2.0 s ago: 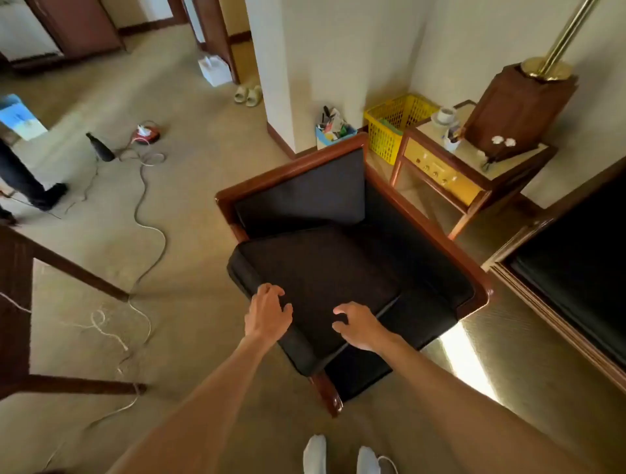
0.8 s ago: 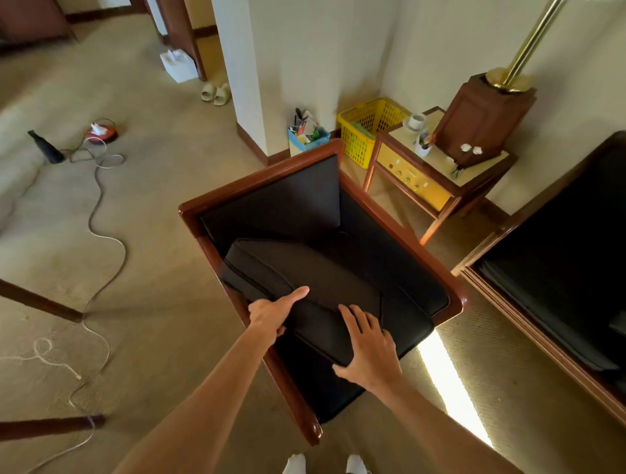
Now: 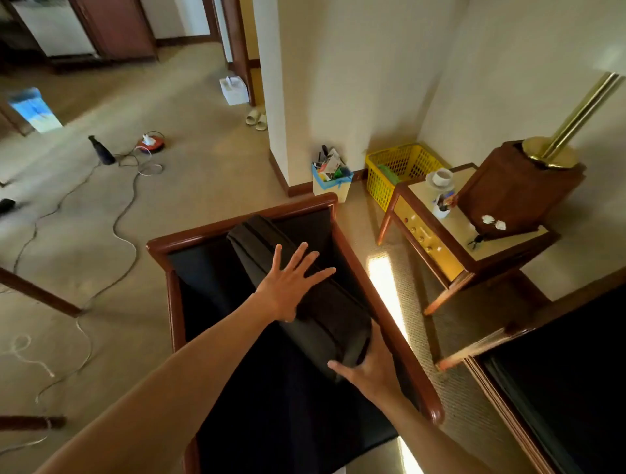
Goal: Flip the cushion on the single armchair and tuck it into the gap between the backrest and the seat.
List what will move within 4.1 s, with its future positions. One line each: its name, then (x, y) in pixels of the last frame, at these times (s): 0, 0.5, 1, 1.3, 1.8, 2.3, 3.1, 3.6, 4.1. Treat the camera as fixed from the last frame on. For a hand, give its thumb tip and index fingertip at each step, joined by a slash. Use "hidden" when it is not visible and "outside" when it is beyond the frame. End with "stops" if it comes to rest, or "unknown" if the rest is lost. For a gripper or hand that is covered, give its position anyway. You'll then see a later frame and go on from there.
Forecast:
black rectangular cushion: (303, 303) (293, 302) (299, 319) (309, 322) (288, 346) (291, 342) (277, 305) (262, 264) (258, 256)
left hand: (289, 313)/(331, 263) (283, 301)/(300, 252) (271, 304)/(283, 240) (276, 295)/(299, 243) (213, 362)/(212, 317) (256, 363)/(261, 309) (246, 353)/(245, 304) (238, 286)/(228, 245) (226, 280)/(224, 232)
right hand: (326, 364)/(360, 316) (319, 328)/(339, 293) (310, 338)/(335, 289) (337, 357)/(359, 315) (311, 358)/(308, 317) (328, 363)/(316, 311) (323, 323)/(303, 285) (304, 268)/(290, 233) (299, 254)/(283, 217)

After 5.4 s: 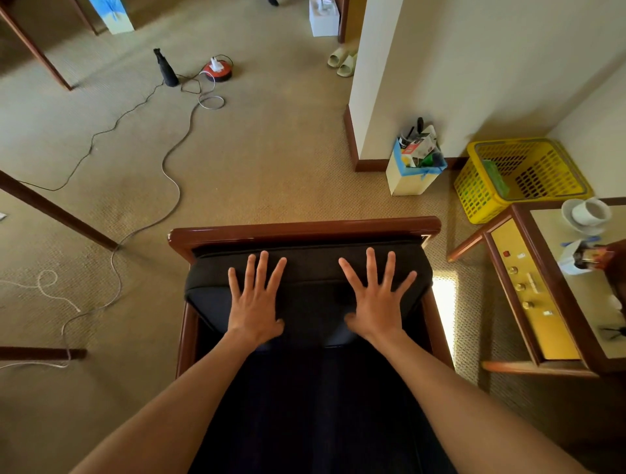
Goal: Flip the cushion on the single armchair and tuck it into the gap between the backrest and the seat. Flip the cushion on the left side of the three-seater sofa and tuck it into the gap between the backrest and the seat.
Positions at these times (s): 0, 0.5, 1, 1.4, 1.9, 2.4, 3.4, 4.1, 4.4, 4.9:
black rectangular cushion: (308, 296) (308, 308) (332, 468) (332, 468) hidden hidden hidden hidden hidden hidden
left hand: (282, 323)/(278, 258) (279, 319)/(281, 257) outside unknown
right hand: (345, 320)/(346, 260) (359, 308)/(344, 257) outside unknown

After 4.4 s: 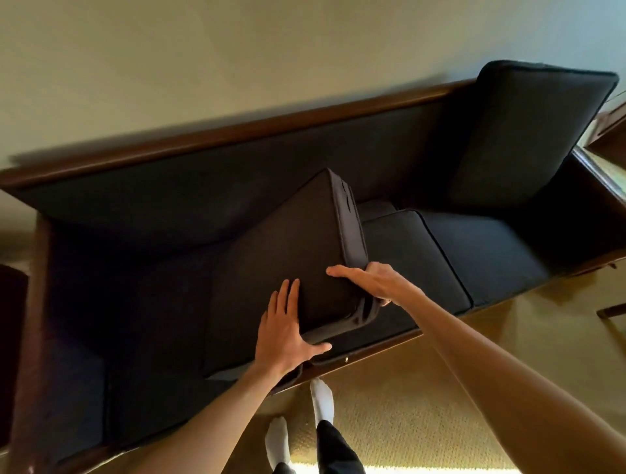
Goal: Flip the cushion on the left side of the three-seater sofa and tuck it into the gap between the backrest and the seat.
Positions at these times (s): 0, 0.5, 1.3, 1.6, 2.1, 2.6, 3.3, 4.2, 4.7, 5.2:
black rectangular cushion: (289, 274) (203, 274) (181, 233) (163, 230) (159, 276) (181, 266) (143, 241) (150, 213) (152, 210) (144, 214)
left hand: (333, 346)/(296, 281) (218, 379)/(154, 303) (161, 296)/(103, 268) (118, 242)/(80, 202) (171, 247)/(149, 205) (171, 290)/(142, 229) (104, 261)/(106, 207) (111, 224)/(99, 164) (108, 220)/(96, 162) (72, 215)/(77, 168)
right hand: (330, 265)/(358, 278) (233, 287)/(162, 225) (183, 230)/(125, 185) (178, 202)/(151, 141) (216, 222)/(189, 172) (224, 242)/(192, 194) (183, 242)/(171, 195) (173, 191)/(166, 156) (174, 184)/(165, 151) (171, 174)/(170, 149)

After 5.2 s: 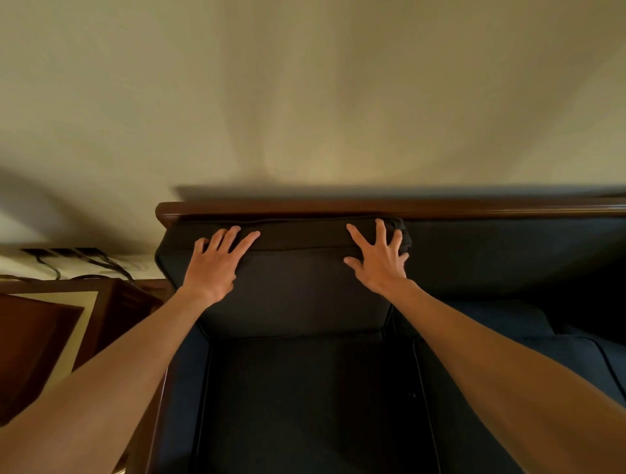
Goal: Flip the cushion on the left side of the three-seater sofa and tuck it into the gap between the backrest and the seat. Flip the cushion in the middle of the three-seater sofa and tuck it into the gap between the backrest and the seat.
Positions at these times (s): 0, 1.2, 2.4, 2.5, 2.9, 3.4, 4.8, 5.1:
black rectangular cushion: (289, 277) (305, 274) stops
black rectangular cushion: (528, 401) (528, 401) (523, 415) (532, 408) (540, 358) (509, 317) (457, 276) (453, 270)
left hand: (232, 276)/(255, 228) outside outside outside/(601, 461) (623, 418)/(620, 356) (574, 355)/(586, 288) (503, 267)/(515, 218) (494, 261)/(503, 221)
right hand: (349, 256)/(353, 224) outside outside outside outside outside (580, 268)/(586, 216) (585, 266)/(589, 219)

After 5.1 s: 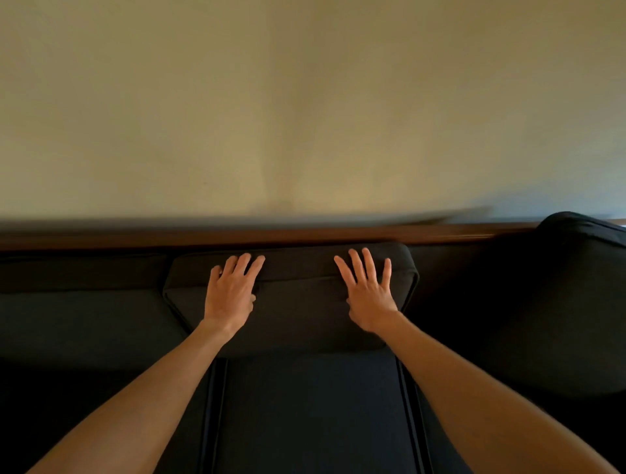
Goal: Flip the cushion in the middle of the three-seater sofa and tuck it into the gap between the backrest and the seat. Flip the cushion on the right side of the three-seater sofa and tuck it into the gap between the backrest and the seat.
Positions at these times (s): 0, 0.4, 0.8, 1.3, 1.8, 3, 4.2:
black rectangular cushion: (558, 308) (558, 308) (558, 308) (558, 308) (574, 311) (601, 356) (539, 369)
left hand: (250, 299)/(258, 256) (250, 298)/(257, 260) (357, 280)/(353, 253) outside/(624, 246) outside outside (575, 406)/(536, 323)
right hand: (351, 302)/(342, 253) (354, 305)/(339, 260) (418, 299)/(400, 268) outside outside outside outside/(619, 342)

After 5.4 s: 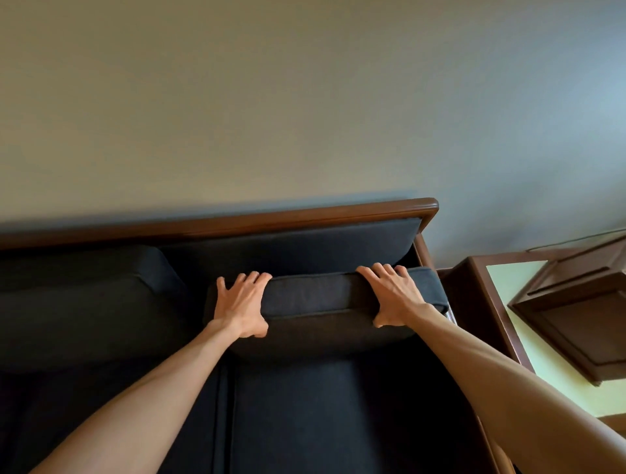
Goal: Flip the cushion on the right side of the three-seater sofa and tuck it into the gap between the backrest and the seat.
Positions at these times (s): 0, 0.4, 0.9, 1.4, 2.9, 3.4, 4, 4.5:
black rectangular cushion: (83, 308) (83, 308) (83, 308) (83, 308) (83, 308) (83, 308) (89, 306) (120, 303)
black rectangular cushion: (323, 313) (318, 292) (319, 292) (315, 292) (318, 287) (340, 279) stops
left hand: (262, 332)/(268, 275) (270, 298)/(274, 246) (263, 287)/(264, 250) (249, 276)/(253, 275) (265, 268)/(254, 245) (83, 302)/(73, 259) outside (28, 310)/(30, 253)
right hand: (375, 325)/(361, 267) (369, 280)/(364, 246) (366, 279)/(367, 257) (368, 243)/(366, 247) (372, 265)/(373, 238) (124, 285)/(119, 261) (94, 302)/(76, 246) (129, 293)/(109, 244)

